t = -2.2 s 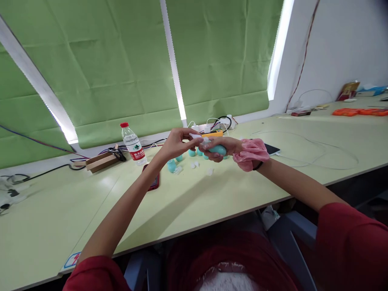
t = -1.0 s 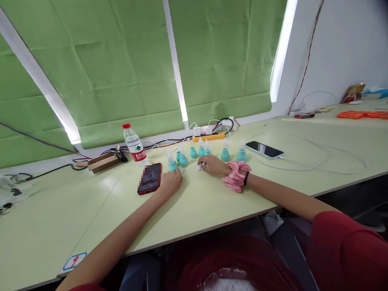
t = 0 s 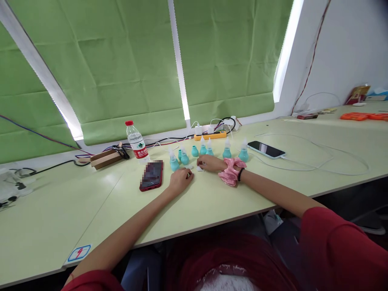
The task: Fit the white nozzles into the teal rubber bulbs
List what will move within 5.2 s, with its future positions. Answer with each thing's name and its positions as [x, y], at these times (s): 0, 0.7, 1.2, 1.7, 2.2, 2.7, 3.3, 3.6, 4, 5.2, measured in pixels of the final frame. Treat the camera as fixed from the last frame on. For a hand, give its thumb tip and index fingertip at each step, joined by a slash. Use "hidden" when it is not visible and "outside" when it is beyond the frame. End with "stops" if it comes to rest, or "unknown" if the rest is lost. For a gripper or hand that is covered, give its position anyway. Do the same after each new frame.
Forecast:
left hand: [192, 174]/[191, 176] [191, 177]/[193, 176] [194, 176]/[196, 171] [198, 180]/[200, 170] [198, 179]/[198, 178] [198, 179]/[199, 176] [197, 179]/[199, 174] [197, 179]/[199, 175] [197, 179]/[199, 176] [199, 178]/[199, 182]
right hand: [201, 166]/[199, 167] [208, 160]/[205, 161] [213, 169]/[212, 169] [203, 178]/[197, 174] [202, 176]/[197, 173] [203, 176]/[199, 174] [202, 177]/[200, 176] [202, 175]/[199, 175] [202, 176]/[198, 177] [198, 179]/[196, 177]

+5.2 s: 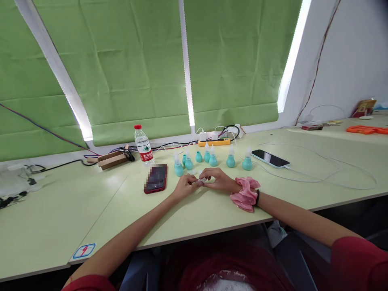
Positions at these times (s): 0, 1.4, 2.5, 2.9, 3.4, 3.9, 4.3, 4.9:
teal rubber bulb: [199, 157] [199, 157] [199, 157] [200, 158] [194, 167] [193, 180] [190, 182] [193, 184]
white plastic nozzle: [202, 181] [205, 180] [206, 177] [205, 174] [208, 167] [202, 174] [201, 178] [201, 179]
left hand: [203, 183]/[203, 187] [193, 182]/[196, 180] [191, 178]/[193, 175] [201, 155]/[200, 151] [197, 167]/[196, 162] [201, 182]/[199, 179] [199, 185]/[195, 183] [199, 186]/[195, 183]
right hand: [202, 184]/[200, 182] [206, 183]/[204, 180] [206, 181]/[204, 176] [207, 174]/[208, 171] [209, 163]/[210, 165] [205, 175]/[203, 174] [202, 181]/[199, 178] [200, 180]/[206, 186]

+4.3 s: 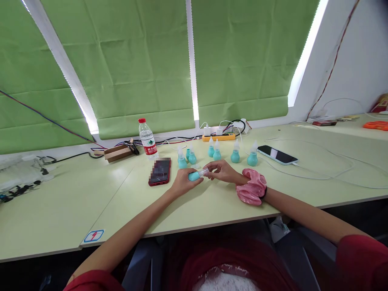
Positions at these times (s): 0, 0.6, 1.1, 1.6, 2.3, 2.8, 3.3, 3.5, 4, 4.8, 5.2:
teal rubber bulb: [194, 176] [196, 178] [199, 176] [191, 175] [193, 179] [198, 182] [198, 178] [202, 176] [222, 162] stops
white plastic nozzle: [204, 172] [205, 173] [204, 174] [199, 172] [203, 175] [206, 177] [205, 173] [204, 163] [222, 153] stops
white plastic nozzle: hidden hidden hidden hidden hidden hidden hidden hidden [206, 167] [203, 174] [202, 175]
left hand: [203, 179]/[199, 177] [202, 180]/[198, 177] [205, 177]/[202, 170] [200, 174]/[200, 174] [202, 179]/[199, 179] [204, 182]/[201, 181] [205, 177]/[205, 174] [199, 169]/[202, 166] [194, 176]/[198, 174] [196, 174]/[194, 170] [197, 174]/[194, 170]
right hand: [206, 175]/[203, 172] [204, 174]/[210, 180] [202, 167]/[207, 178] [207, 174]/[206, 171] [210, 178]/[204, 172] [211, 179]/[206, 177] [209, 172]/[206, 173] [204, 156]/[205, 160] [219, 145]/[223, 144] [204, 176]/[199, 176] [203, 178]/[199, 173]

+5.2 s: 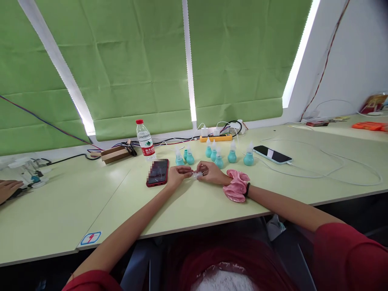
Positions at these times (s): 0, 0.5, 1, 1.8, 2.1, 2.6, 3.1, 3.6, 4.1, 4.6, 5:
left hand: [194, 174]/[192, 170] [195, 175]/[191, 171] [195, 174]/[192, 172] [193, 170]/[190, 168] [195, 170]/[195, 171] [194, 169]/[195, 170] [194, 170]/[193, 171] [195, 169]/[192, 171] [193, 129]/[191, 130] [201, 143]/[198, 141] unknown

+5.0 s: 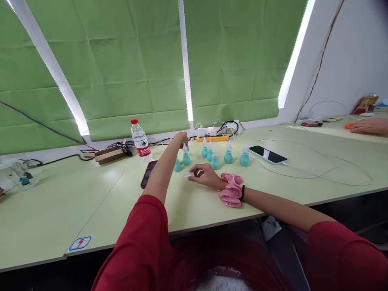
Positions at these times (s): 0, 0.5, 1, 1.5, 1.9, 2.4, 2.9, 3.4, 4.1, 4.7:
teal rubber bulb: [180, 162] [180, 165] [191, 172] [193, 173] [188, 171] [188, 173] [188, 173] [186, 173] [188, 175] [182, 170]
white plastic nozzle: [190, 175] [196, 169] [197, 169] [197, 163] [197, 167] [195, 169] [196, 170] [194, 168] [194, 171] [189, 169]
right hand: [190, 179]/[190, 176] [195, 172]/[198, 170] [195, 170]/[200, 166] [196, 165]/[196, 159] [196, 166]/[198, 166] [194, 168]/[193, 171] [194, 165]/[194, 170] [197, 171]/[194, 164] [195, 173]/[193, 170] [196, 172]/[194, 164]

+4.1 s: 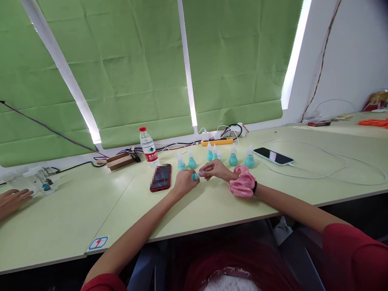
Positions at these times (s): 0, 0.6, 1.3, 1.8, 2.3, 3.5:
teal rubber bulb: [195, 177] [190, 173] [192, 178] [193, 178] [187, 185] [193, 183]
white plastic nozzle: [201, 173] [196, 172] [201, 177] [203, 176] [200, 182] [201, 173]
left hand: [196, 178]/[195, 180] [198, 174]/[198, 171] [200, 180]/[201, 178] [202, 179]/[203, 174] [200, 184]/[203, 184] [203, 175]/[204, 180]
right hand: [202, 175]/[200, 172] [202, 174]/[201, 167] [205, 181]/[202, 176] [207, 180]/[204, 176] [203, 185]/[204, 183] [202, 167]/[206, 173]

